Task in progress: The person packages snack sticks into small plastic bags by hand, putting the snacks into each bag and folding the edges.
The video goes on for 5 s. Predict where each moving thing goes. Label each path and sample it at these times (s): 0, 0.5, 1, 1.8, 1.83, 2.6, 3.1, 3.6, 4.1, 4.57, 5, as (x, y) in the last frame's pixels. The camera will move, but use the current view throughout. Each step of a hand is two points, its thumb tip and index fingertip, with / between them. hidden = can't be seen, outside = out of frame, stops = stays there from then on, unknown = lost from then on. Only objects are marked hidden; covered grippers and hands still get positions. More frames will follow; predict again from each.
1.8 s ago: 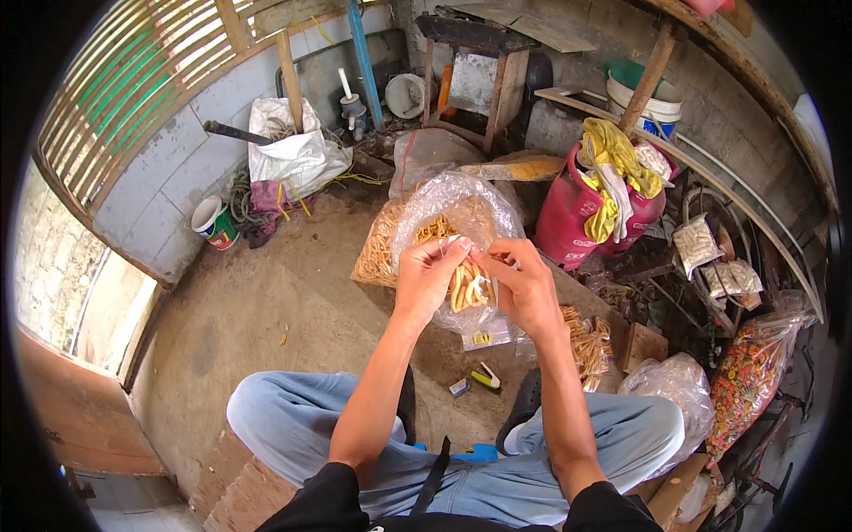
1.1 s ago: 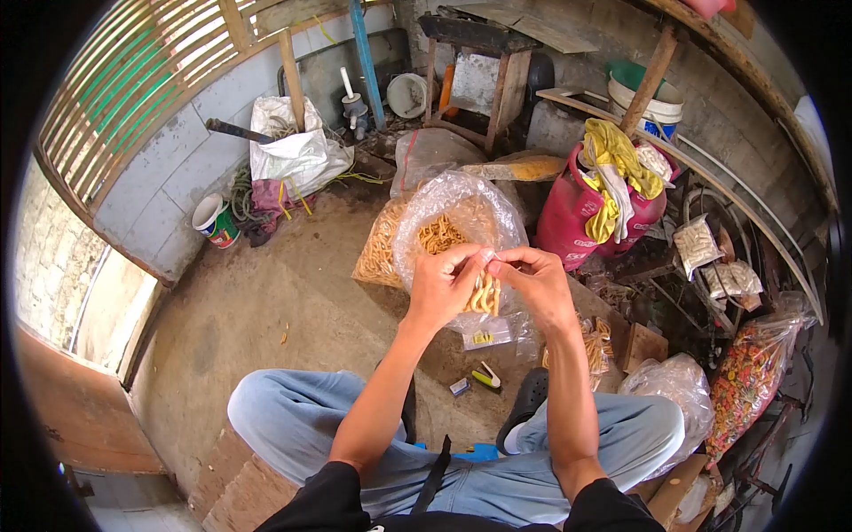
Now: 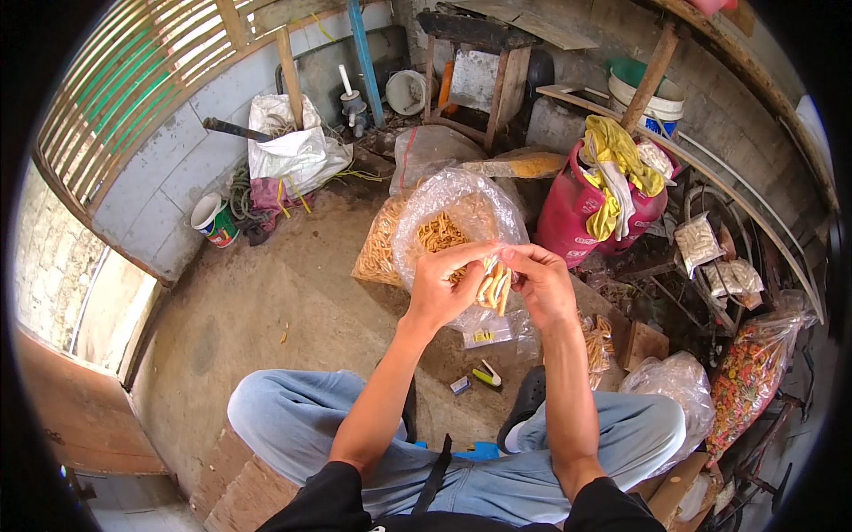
small clear bag of snack sticks: (494, 283) (488, 283) (490, 288) (495, 289) (495, 289) (487, 289) (483, 288) (473, 291) (475, 283) (487, 285) (490, 283)
left hand: (483, 258)/(494, 245) (489, 256)/(492, 244) (497, 265)/(497, 262) (504, 272)/(501, 273) (503, 271)/(501, 273) (494, 265)/(494, 266) (489, 264)/(491, 262) (471, 258)/(477, 256) (475, 255)/(483, 250) (484, 262)/(489, 255) (493, 262)/(495, 260)
right hand: (508, 250)/(503, 250) (507, 255)/(504, 252) (506, 258)/(502, 253) (506, 253)/(501, 256) (506, 253)/(502, 257) (499, 262)/(494, 253) (498, 260)/(491, 247) (500, 273)/(481, 258) (507, 250)/(498, 243) (496, 260)/(498, 258) (503, 260)/(500, 261)

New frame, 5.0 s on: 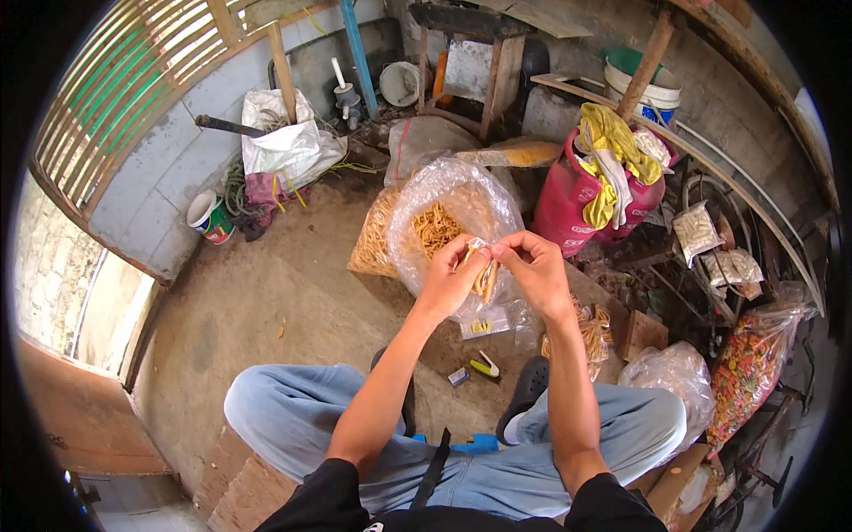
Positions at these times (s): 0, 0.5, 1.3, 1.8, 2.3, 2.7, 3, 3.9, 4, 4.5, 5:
small clear bag of snack sticks: (485, 273) (465, 271) (465, 278) (453, 271) (457, 269) (462, 274) (463, 276) (457, 275) (454, 274) (456, 271) (487, 289)
yellow-green stapler: (485, 367) (485, 367) (476, 362) (485, 280) (468, 275) (477, 283) (484, 278) (480, 374) (475, 382) (485, 387) (485, 387)
left hand: (487, 251)/(489, 250) (467, 249)/(468, 251) (474, 263)/(472, 259) (461, 256)/(464, 243) (469, 269)/(461, 256) (473, 279)/(467, 264) (475, 279)/(473, 267) (457, 253)/(468, 244) (457, 247)/(468, 243) (455, 242)/(463, 242) (487, 284)/(482, 277)
right hand: (497, 249)/(495, 250) (513, 288)/(521, 291) (480, 375)/(485, 356) (481, 282)/(478, 280) (484, 302)/(494, 265) (483, 308)/(490, 276) (486, 305)/(493, 282) (481, 388)/(487, 372) (477, 394)/(487, 374) (486, 287)/(473, 301) (486, 304)/(489, 290)

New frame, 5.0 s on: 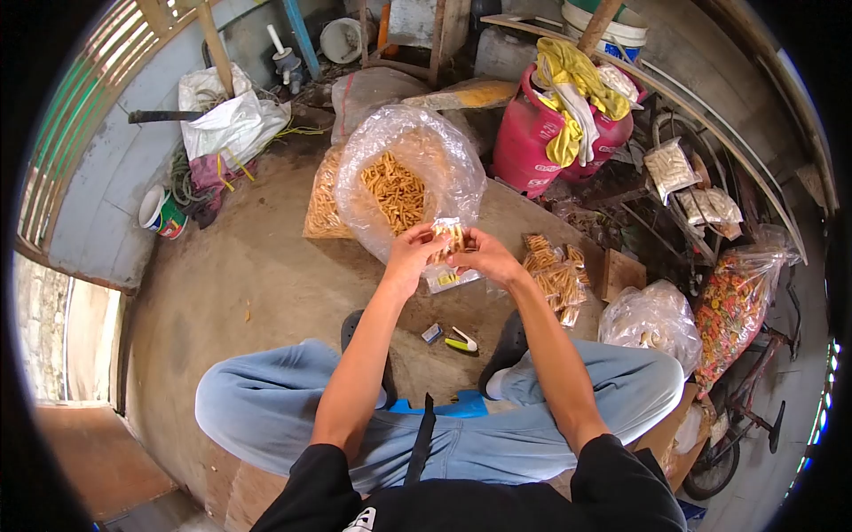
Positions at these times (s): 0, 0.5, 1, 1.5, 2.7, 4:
small clear bag of snack sticks: (447, 239) (509, 259) (538, 271) hidden hidden hidden
small clear plastic bag: hidden hidden hidden hidden (487, 260) (414, 205)
left hand: (446, 234)/(441, 227) (448, 258)/(439, 246) (415, 236)/(407, 233) (408, 234)/(402, 232) (407, 241)/(400, 236) (404, 216)/(390, 214)
right hand: (448, 255)/(450, 240) (505, 263)/(506, 262) (542, 274)/(547, 272) (464, 254)/(473, 246) (485, 268)/(487, 268) (443, 208)/(443, 181)

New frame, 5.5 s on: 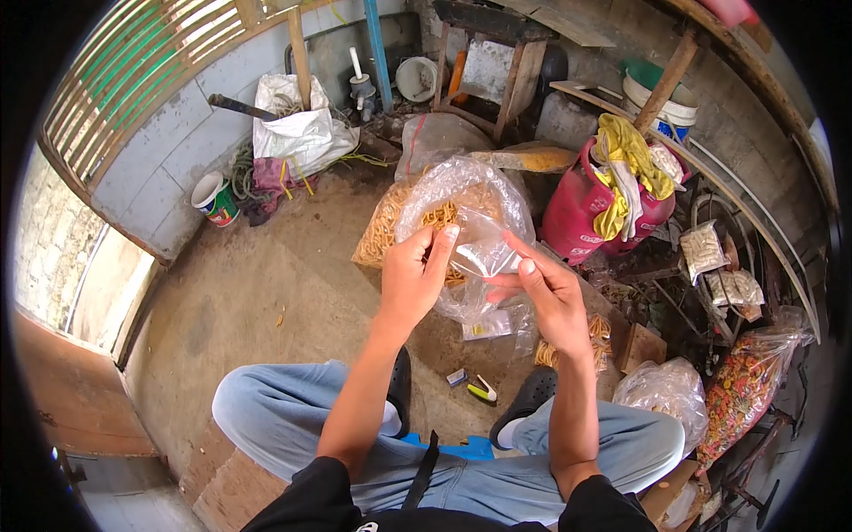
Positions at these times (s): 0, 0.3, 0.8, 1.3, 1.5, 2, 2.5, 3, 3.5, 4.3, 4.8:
small clear plastic bag: (478, 253) (460, 246) (463, 254) (414, 249) (411, 247) (423, 249) (419, 249) (419, 247) (422, 248) (435, 233) (460, 233)
few yellow snack sticks: hidden hidden hidden hidden hidden hidden hidden hidden (458, 249) (478, 216) (492, 248)
left hand: (453, 232)/(449, 256) (436, 222)/(432, 258) (411, 240)/(458, 234) (392, 235)/(400, 233) (392, 235)/(399, 234) (404, 236)/(412, 237) (402, 235)/(410, 235) (403, 231)/(411, 231) (405, 234)/(414, 234) (409, 219)/(422, 222) (432, 215)/(447, 219)
right hand: (521, 266)/(505, 238) (489, 296)/(483, 259) (503, 257)/(482, 252) (517, 246)/(503, 245) (494, 253)/(490, 254) (466, 258)/(465, 255) (473, 259)/(470, 254) (465, 256)/(467, 254) (457, 246)/(456, 244) (489, 219)/(494, 221) (502, 262)/(513, 253)

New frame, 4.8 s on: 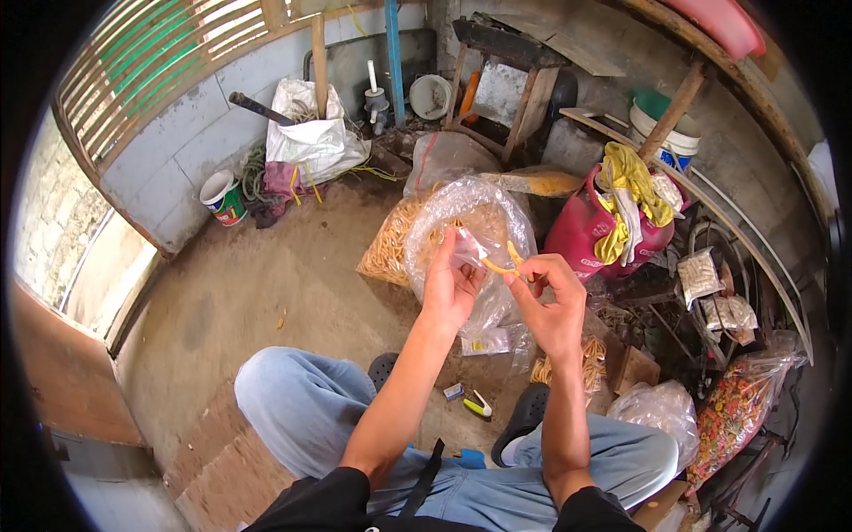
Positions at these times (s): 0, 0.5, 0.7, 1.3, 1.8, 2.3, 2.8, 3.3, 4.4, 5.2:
small clear plastic bag: (473, 249) (464, 252) (464, 249) (474, 257) (480, 259) (488, 256) (476, 256) (473, 256) (428, 248) (429, 251)
few yellow snack sticks: (505, 263) (485, 272) (485, 270) (489, 253) (461, 264) (480, 263) (474, 264) (465, 258) (420, 253) (421, 251)
left hand: (447, 230)/(460, 235) (440, 234)/(449, 235) (437, 233)/(446, 233) (466, 238)/(477, 238) (482, 248)/(495, 251) (459, 245)/(471, 237) (457, 244)/(472, 241) (447, 240)/(467, 235) (405, 243)/(416, 238) (407, 236)/(423, 232)
right hand: (513, 277)/(524, 270) (497, 285)/(506, 279) (499, 282)/(508, 275) (512, 271)/(514, 258) (497, 278)/(496, 267) (503, 272)/(503, 261) (491, 274)/(489, 262) (485, 280)/(479, 266) (479, 284)/(478, 278) (463, 288)/(464, 285)

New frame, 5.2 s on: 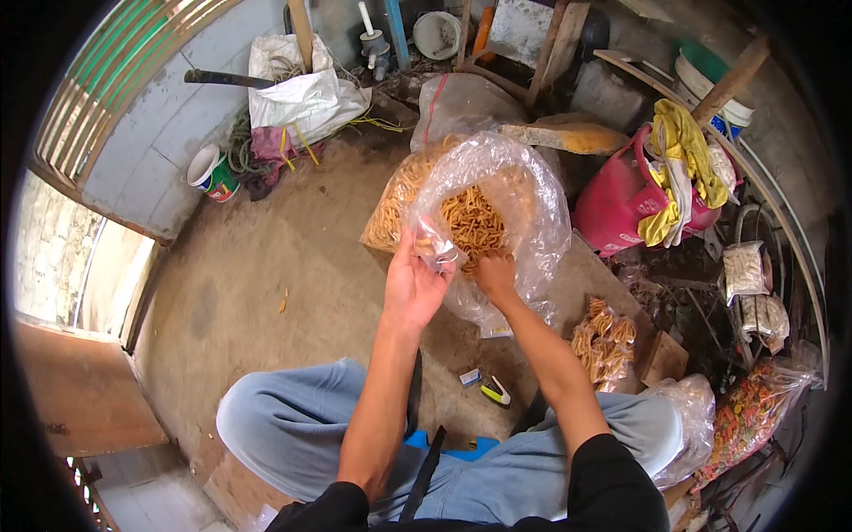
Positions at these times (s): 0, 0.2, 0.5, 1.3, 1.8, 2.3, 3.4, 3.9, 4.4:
small clear plastic bag: (434, 245) (429, 239) (426, 237) (436, 238) (445, 236) (473, 260) (481, 268) (483, 277) (476, 272)
few yellow snack sticks: (423, 245) (418, 239) (415, 237) (431, 246) (443, 252) (460, 264) hidden hidden hidden
few yellow snack sticks: hidden hidden (468, 249) (495, 256) (532, 279) (510, 294) (493, 275) (505, 280) (464, 268)
left hand: (404, 227)/(426, 217) (399, 225)/(421, 218) (394, 222)/(416, 215) (403, 231)/(422, 234) (418, 235)/(435, 234) (440, 244)/(458, 243) (439, 255)/(479, 245) (476, 263)/(497, 255) (480, 265)/(495, 258)
right hand: (481, 265)/(483, 260) (479, 260)/(483, 257) (465, 248)/(468, 247) (495, 249)/(494, 246) (561, 288)/(552, 271) (544, 306)/(546, 287) (540, 286)/(539, 269) (535, 286)/(554, 286) (515, 288)/(528, 271)

